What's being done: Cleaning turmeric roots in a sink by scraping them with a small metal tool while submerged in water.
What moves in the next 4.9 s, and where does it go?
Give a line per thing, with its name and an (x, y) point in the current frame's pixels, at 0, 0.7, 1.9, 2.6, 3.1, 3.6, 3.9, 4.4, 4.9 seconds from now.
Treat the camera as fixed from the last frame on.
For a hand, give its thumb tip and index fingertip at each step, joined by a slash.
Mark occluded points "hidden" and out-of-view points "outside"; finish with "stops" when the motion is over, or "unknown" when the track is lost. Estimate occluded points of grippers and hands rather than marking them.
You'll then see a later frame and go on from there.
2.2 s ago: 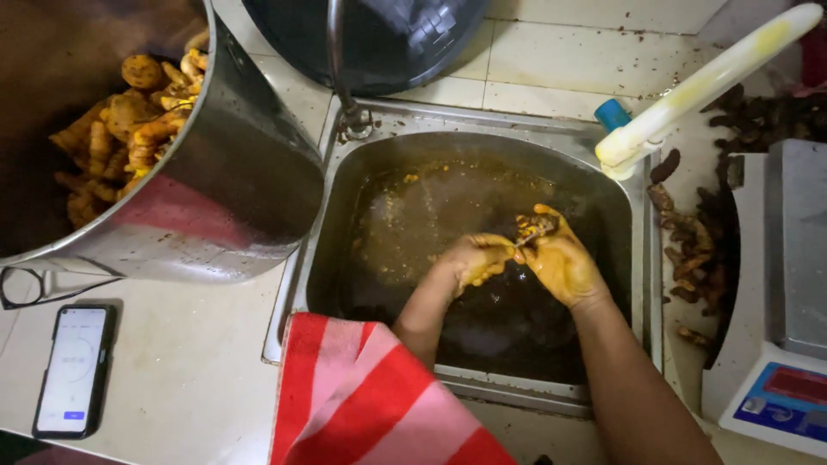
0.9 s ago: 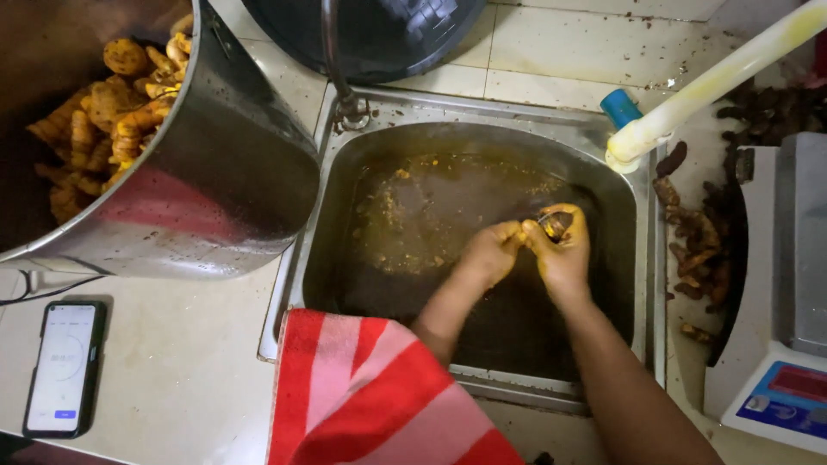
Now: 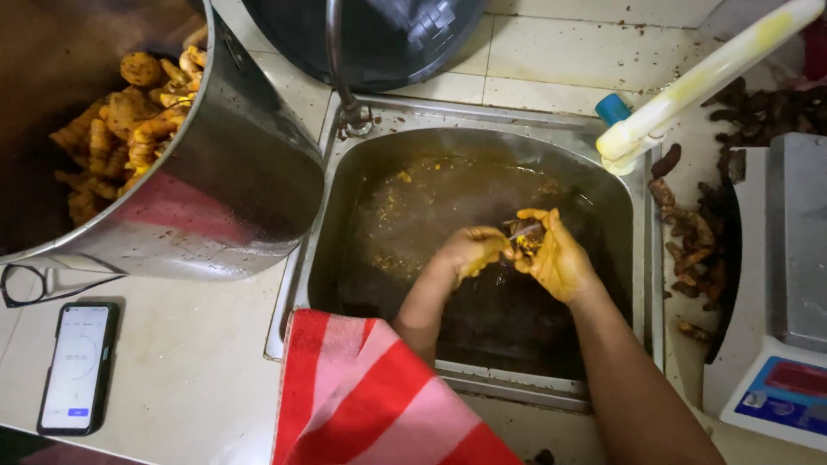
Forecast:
knobby turmeric root: (526, 235) (545, 236) (548, 230) (532, 234) (531, 227) (529, 228) (532, 226) (539, 243) (549, 225)
small metal scraping tool: (516, 235) (533, 237) (533, 222) (540, 245) (537, 231) (533, 242) (536, 236) (539, 233) (543, 230)
left hand: (506, 240)/(511, 246) (514, 242)/(520, 250) (520, 232)/(526, 234) (523, 247)/(523, 254) (519, 244)/(520, 251) (531, 247)/(528, 252) (533, 241)/(524, 227) (534, 241)/(531, 231) (529, 243)/(536, 248)
right hand: (545, 215)/(521, 214) (522, 239)/(531, 228) (530, 230)/(543, 211) (525, 245)/(528, 222) (531, 238)/(529, 217) (555, 218)/(531, 211) (558, 215)/(532, 209) (555, 216)/(536, 236) (577, 209)/(553, 205)

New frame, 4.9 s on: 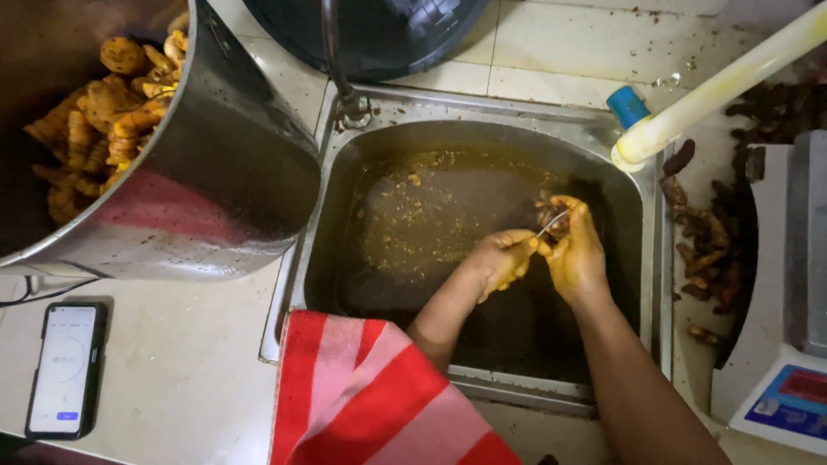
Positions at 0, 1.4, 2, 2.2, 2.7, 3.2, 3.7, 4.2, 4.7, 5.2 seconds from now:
knobby turmeric root: (554, 221) (540, 243) (532, 242) (535, 246) (532, 237) (536, 249) (532, 243) (528, 237) (527, 228) (537, 239)
small metal scraping tool: (548, 226) (533, 236) (530, 241) (526, 243) (532, 240) (531, 239) (529, 237) (527, 236) (529, 231) (532, 237)
left hand: (534, 239)/(540, 244) (522, 244)/(526, 255) (523, 250)/(529, 264) (521, 249)/(526, 266) (525, 245)/(530, 258) (519, 243)/(523, 261) (496, 257)/(498, 249) (510, 246)/(515, 241) (519, 241)/(523, 242) (529, 245)/(530, 258)
right hand: (585, 205)/(559, 200) (556, 215)/(531, 223) (544, 219)/(534, 226) (542, 220)/(531, 233) (547, 217)/(525, 216) (541, 219)/(526, 236) (524, 238)/(530, 244) (563, 208)/(519, 212) (551, 216)/(521, 207) (557, 213)/(530, 221)

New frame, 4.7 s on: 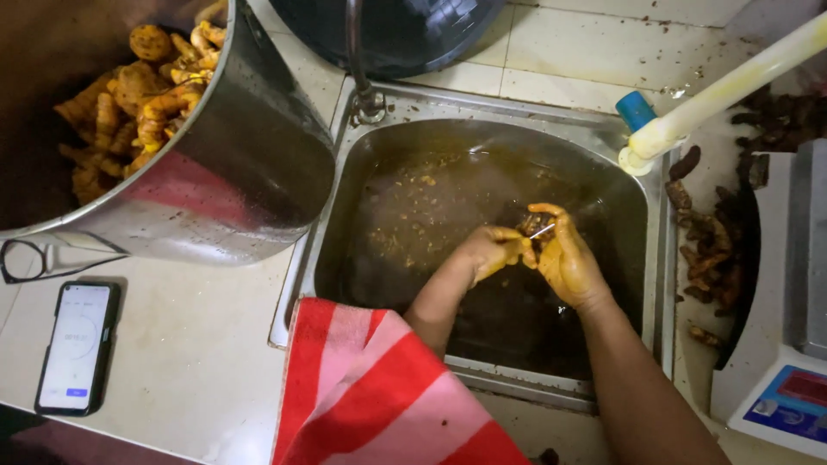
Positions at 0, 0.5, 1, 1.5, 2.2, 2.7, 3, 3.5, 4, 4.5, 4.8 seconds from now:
knobby turmeric root: (538, 229) (547, 240) (547, 245) (545, 234) (547, 236) (546, 244) (545, 251) (539, 243) (542, 226) (544, 232) (539, 240)
small metal scraping tool: (538, 234) (542, 239) (540, 243) (546, 235) (546, 237) (542, 242) (538, 232) (532, 217) (539, 240) stops
left hand: (528, 243)/(531, 244) (538, 246)/(539, 259) (537, 248)/(540, 256) (534, 244)/(540, 252) (537, 243)/(545, 253) (538, 250)/(540, 268) (531, 251)/(536, 265) (521, 236)/(525, 237) (530, 246)/(530, 259) (535, 249)/(530, 271) (534, 248)/(529, 266)
right hand: (562, 217)/(532, 208) (567, 215)/(541, 223) (562, 215)/(539, 234) (567, 213)/(543, 211) (570, 213)/(544, 218) (564, 217)/(535, 233) (553, 217)/(530, 239) (547, 226)/(535, 230) (559, 219)/(536, 203) (558, 219)/(543, 209) (554, 216)/(535, 218)

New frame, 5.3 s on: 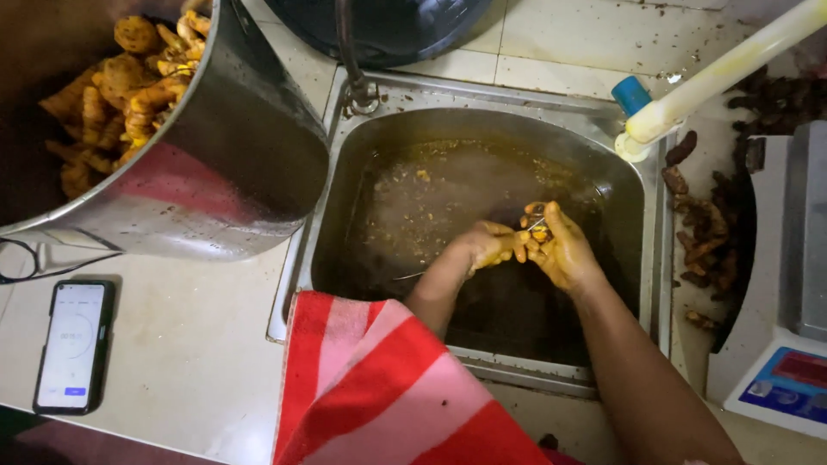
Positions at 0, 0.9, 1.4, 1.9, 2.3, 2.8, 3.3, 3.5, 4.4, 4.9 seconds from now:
knobby turmeric root: (538, 226) (535, 221) (544, 231) (569, 209) (577, 207) (578, 215) (579, 208) (571, 203) (578, 216) (577, 219)
small metal scraping tool: (534, 226) (532, 223) (547, 221) (545, 214) (545, 222) (549, 217) (550, 215) (540, 210) (553, 214) (554, 222)
right hand: (551, 205)/(529, 208) (551, 209)/(527, 196) (552, 208)/(541, 214) (556, 211)/(566, 193) (543, 215)/(573, 188) (545, 210)/(570, 203) (546, 216)/(575, 188) (551, 214)/(567, 188) (545, 211)/(569, 205) (545, 218)/(566, 210)

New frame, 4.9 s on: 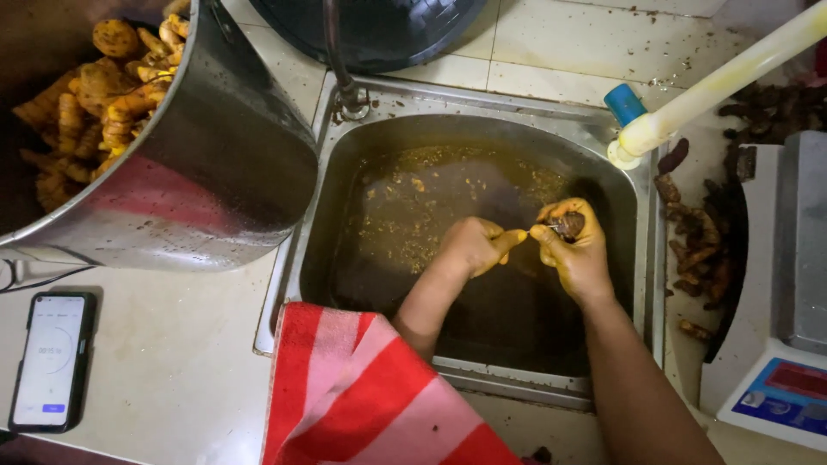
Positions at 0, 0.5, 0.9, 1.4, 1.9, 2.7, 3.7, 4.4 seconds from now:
knobby turmeric root: (567, 226) (557, 219) (556, 221) (545, 231) (552, 230) (554, 235) (542, 237) (534, 222)
small metal scraping tool: (544, 229) (533, 213) (537, 232) (537, 231) (536, 230) (536, 228) (460, 185) (526, 232)
left hand: (520, 235)/(508, 257) (520, 224)/(529, 220) (523, 236)/(504, 256) (516, 229)/(500, 247) (517, 233)/(497, 258) (518, 231)/(502, 256) (454, 214)/(451, 212) (505, 241)/(514, 244)
right hand: (534, 224)/(556, 217) (538, 224)/(555, 200) (532, 236)/(554, 203) (518, 235)/(532, 219) (520, 236)/(539, 216) (525, 233)/(540, 222) (531, 252)/(544, 234) (557, 211)/(532, 203)

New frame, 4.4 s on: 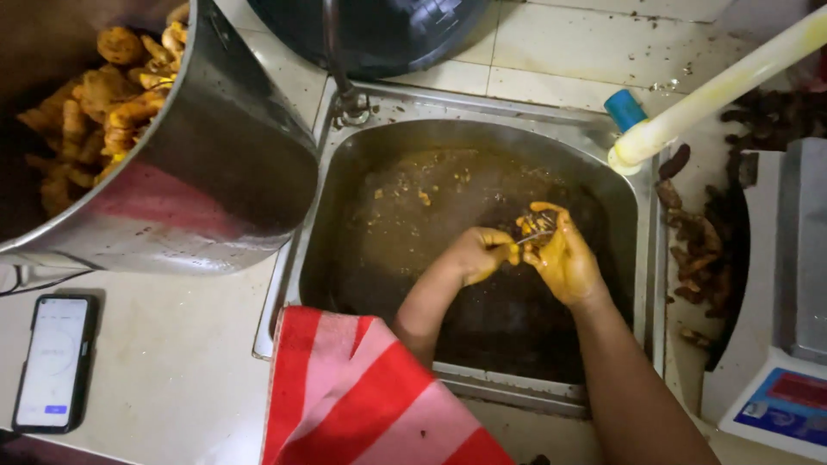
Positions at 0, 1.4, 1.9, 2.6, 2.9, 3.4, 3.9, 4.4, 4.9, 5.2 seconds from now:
knobby turmeric root: (538, 227) (538, 243) (525, 244) (527, 252) (521, 256) (531, 257) (556, 273) (540, 267) (523, 260) (520, 260)
small metal scraping tool: (530, 238) (525, 237) (506, 209) hidden hidden hidden hidden hidden hidden hidden
steel wool scrubber: hidden hidden hidden hidden hidden hidden (552, 239) (529, 231) (458, 236) (539, 256)
left hand: (508, 246)/(518, 249) (513, 244)/(519, 244) (509, 231)/(508, 224) (474, 282)/(472, 272) (463, 294)/(461, 288) (514, 294)/(513, 272) (557, 278)/(539, 228) (526, 243)/(508, 227) (467, 249)/(454, 223) (538, 263)/(523, 240)
right hand: (561, 217)/(535, 208) (557, 218)/(536, 231) (541, 226)/(519, 227) (534, 227)/(522, 228) (524, 231)/(515, 233) (524, 240)/(522, 230) (551, 237)/(542, 224) (523, 254)/(523, 246) (549, 224)/(520, 245) (546, 226)/(526, 244)

